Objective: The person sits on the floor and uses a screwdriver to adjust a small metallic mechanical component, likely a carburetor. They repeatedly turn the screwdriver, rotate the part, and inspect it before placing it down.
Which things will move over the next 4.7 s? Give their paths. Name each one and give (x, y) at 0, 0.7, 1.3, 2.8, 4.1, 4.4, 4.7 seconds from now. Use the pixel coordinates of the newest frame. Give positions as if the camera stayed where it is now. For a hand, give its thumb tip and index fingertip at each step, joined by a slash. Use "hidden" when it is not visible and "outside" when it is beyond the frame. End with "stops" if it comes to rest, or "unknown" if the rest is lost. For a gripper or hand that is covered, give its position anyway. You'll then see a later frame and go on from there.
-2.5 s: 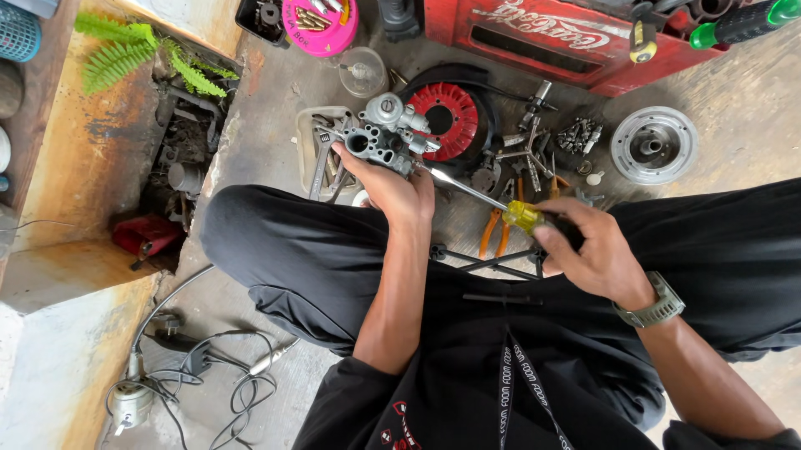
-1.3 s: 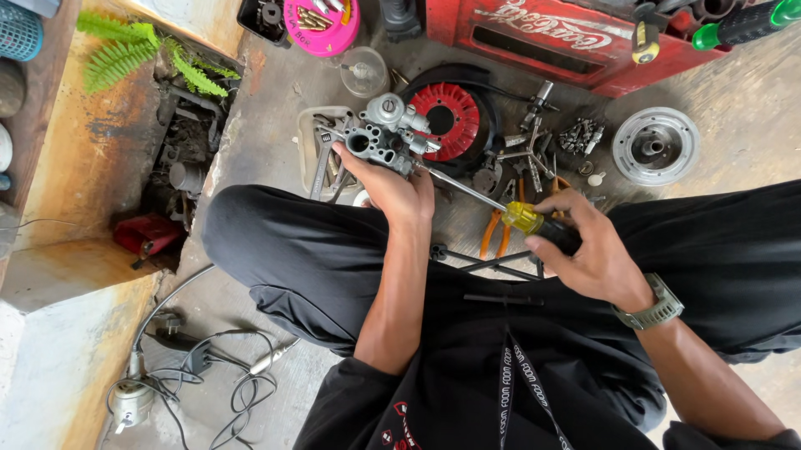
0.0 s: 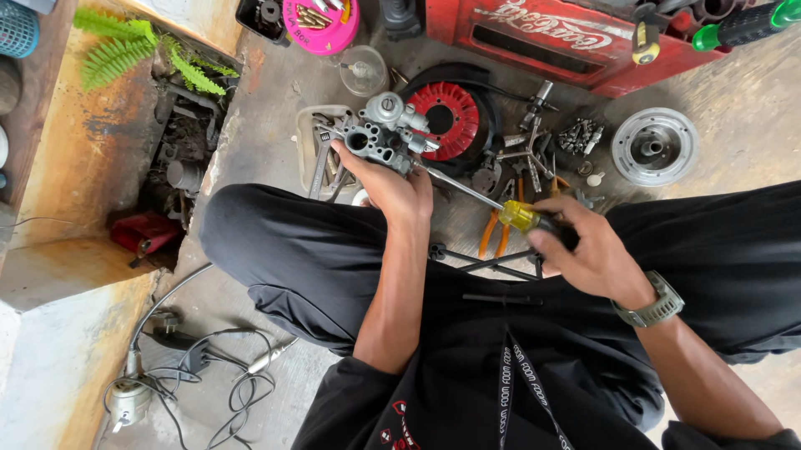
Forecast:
right hand: (535, 231)/(532, 205) (527, 247)/(544, 205) (537, 229)/(535, 203) (534, 240)/(536, 209) (532, 232)/(524, 206) (523, 248)/(538, 205) (526, 230)/(528, 202)

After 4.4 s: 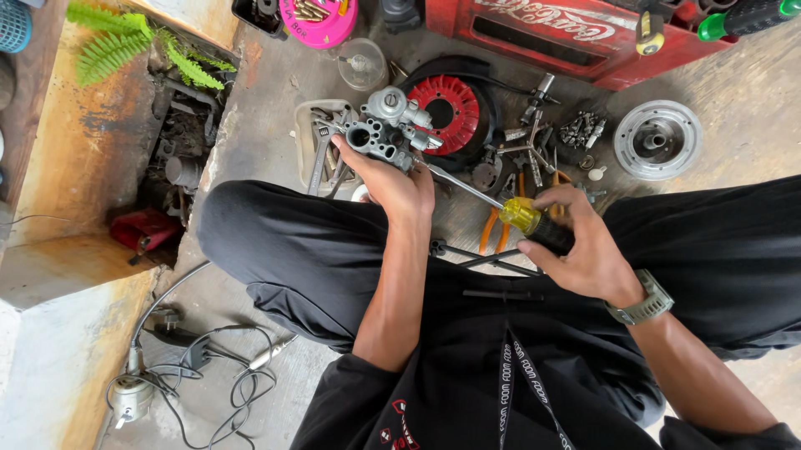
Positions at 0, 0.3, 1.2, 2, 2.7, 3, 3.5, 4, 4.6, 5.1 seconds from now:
silver metal carburetor: (388, 127) (387, 129) (387, 128) (391, 128) (386, 129) (366, 128) (382, 128) (385, 129) (384, 129) (394, 130)
flathead screwdriver with yellow and black handle: (507, 209) (508, 206) (505, 207) (507, 212) (505, 208) (563, 162) (507, 201) (505, 206) stops
right hand: (526, 243)/(541, 200) (529, 226)/(531, 197) (530, 231)/(529, 202) (520, 243)/(536, 203) (522, 229)/(529, 201) (575, 194)/(589, 166) (523, 230)/(534, 197) (522, 233)/(529, 202) (521, 233)/(526, 203) (520, 237)/(526, 209)

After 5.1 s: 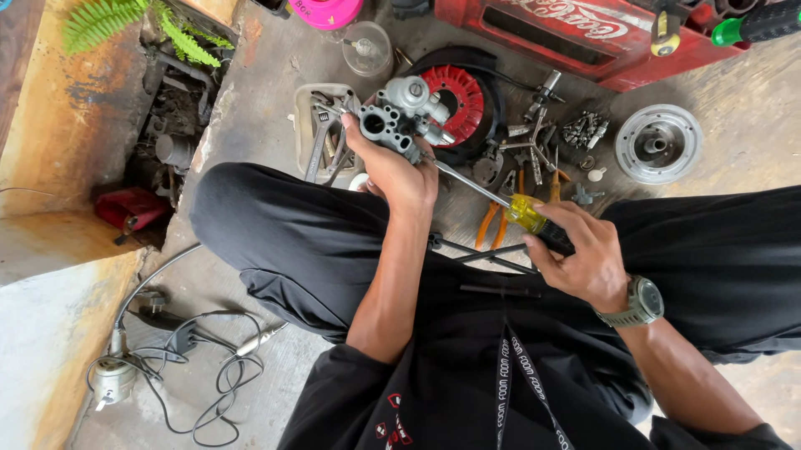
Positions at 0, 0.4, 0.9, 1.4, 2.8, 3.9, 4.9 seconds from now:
silver metal carburetor: (402, 117) (398, 117) (392, 120) (396, 120) (391, 115) (370, 113) (389, 113)
flathead screwdriver with yellow and black handle: (513, 207) (510, 209) (510, 207) (510, 211) (515, 202) (573, 160) (510, 200)
left hand: (343, 119)/(373, 99) (339, 121)/(371, 98) (338, 125)/(368, 103) (335, 127)/(369, 105) (328, 112)/(377, 98) (325, 124)/(349, 95) (317, 107)/(371, 99)
right hand: (526, 233)/(534, 205) (534, 235)/(534, 212) (526, 229)/(532, 199) (521, 236)/(526, 207) (528, 224)/(540, 198) (588, 187)/(596, 158) (520, 222)/(526, 190)

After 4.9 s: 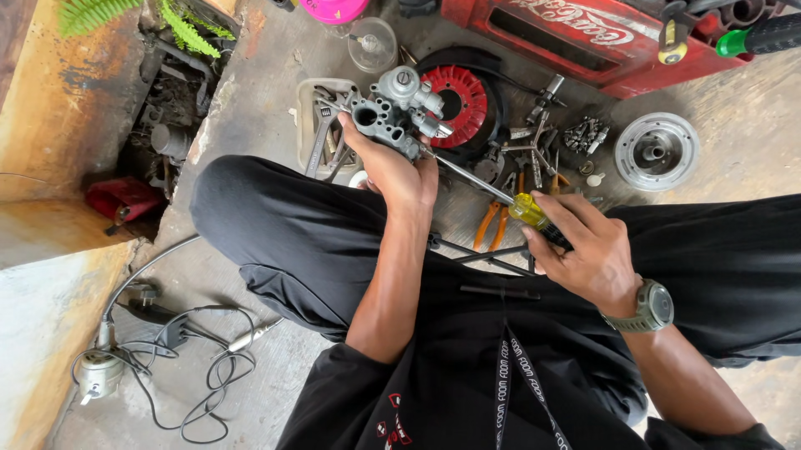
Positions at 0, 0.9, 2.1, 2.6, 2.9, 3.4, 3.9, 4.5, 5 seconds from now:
silver metal carburetor: (397, 111) (405, 115) (414, 109) (410, 110) (407, 112) (419, 111) (429, 111) (439, 112) (437, 117)
flathead screwdriver with yellow and black handle: (516, 204) (511, 211) (511, 205) (508, 208) (508, 208) (509, 214) (511, 221) stops
left hand: (325, 103)/(379, 96) (337, 116)/(374, 89) (350, 110)/(398, 89) (352, 114)/(396, 94) (350, 117)/(394, 95) (359, 117)/(400, 96) (360, 110)/(407, 94) (366, 101)/(414, 87) (379, 102)/(398, 83)
right hand: (525, 226)/(531, 194) (521, 230)/(524, 207) (517, 222)/(527, 199) (515, 223)/(525, 204) (514, 225)/(524, 205) (514, 233)/(527, 218) (514, 236)/(532, 226) (530, 238)/(543, 219) (533, 243)/(540, 216)

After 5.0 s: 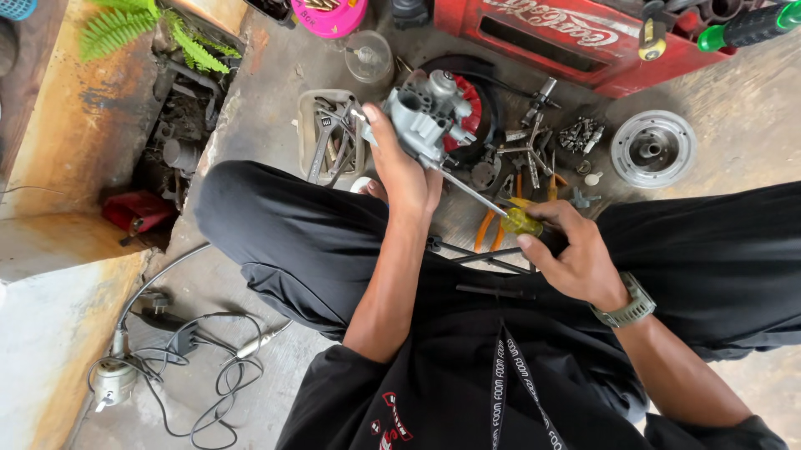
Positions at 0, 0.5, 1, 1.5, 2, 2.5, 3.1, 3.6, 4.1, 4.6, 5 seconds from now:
silver metal carburetor: (424, 117) (416, 119) (414, 123) (424, 124) (432, 132) (421, 128) (426, 128) (436, 132) (416, 126) (424, 124) (433, 128)
flathead screwdriver with yellow and black handle: (508, 217) (508, 214) (502, 219) (503, 228) (509, 237) (503, 227) (502, 232) (506, 241) (503, 226) (506, 224) (508, 232)
left hand: (368, 105)/(387, 87) (358, 92)/(385, 84) (371, 101)/(385, 104) (389, 102)/(398, 102) (391, 116)/(418, 92) (378, 116)/(405, 90) (391, 114)/(394, 119) (398, 115)/(427, 94) (368, 107)/(381, 112) (381, 103)/(392, 109) (399, 109)/(405, 114)
right hand: (524, 237)/(531, 211) (518, 237)/(526, 208) (509, 242)/(516, 213) (522, 241)/(511, 229) (528, 235)/(516, 262) (511, 246)/(517, 217) (514, 249)/(512, 225) (524, 242)/(506, 268) (518, 244)/(519, 224) (519, 238)/(515, 218) (529, 236)/(520, 264)

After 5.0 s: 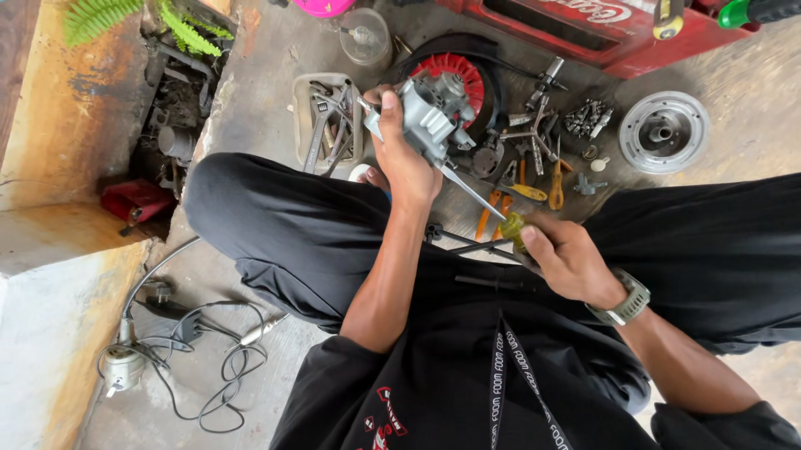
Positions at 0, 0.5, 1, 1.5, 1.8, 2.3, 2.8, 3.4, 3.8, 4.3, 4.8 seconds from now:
silver metal carburetor: (427, 115) (428, 113) (417, 112) (431, 114) (437, 112) (420, 114) (431, 112) (423, 112) (424, 113) (461, 142) (459, 150)
flathead screwdriver with yellow and black handle: (507, 222) (509, 222) (506, 216) (506, 224) (510, 224) (503, 217) (504, 223) (504, 217) (525, 203) (527, 203) (510, 199)
left hand: (390, 96)/(398, 100) (389, 94)/(401, 100) (374, 93)/(385, 96) (388, 99)/(393, 95) (394, 96)/(398, 89) (382, 89)/(394, 90) (389, 99)/(393, 96) (377, 91)/(388, 101) (360, 93)/(394, 87) (380, 123)/(428, 120) (380, 121)/(431, 110)
right hand: (529, 226)/(519, 255) (524, 241)/(511, 224) (516, 233)/(516, 210) (523, 232)/(528, 259) (528, 227)/(505, 246) (511, 235)/(507, 210) (520, 231)/(525, 261) (515, 237)/(506, 223) (523, 228)/(523, 203) (471, 204)/(477, 218) (455, 194)/(468, 217)

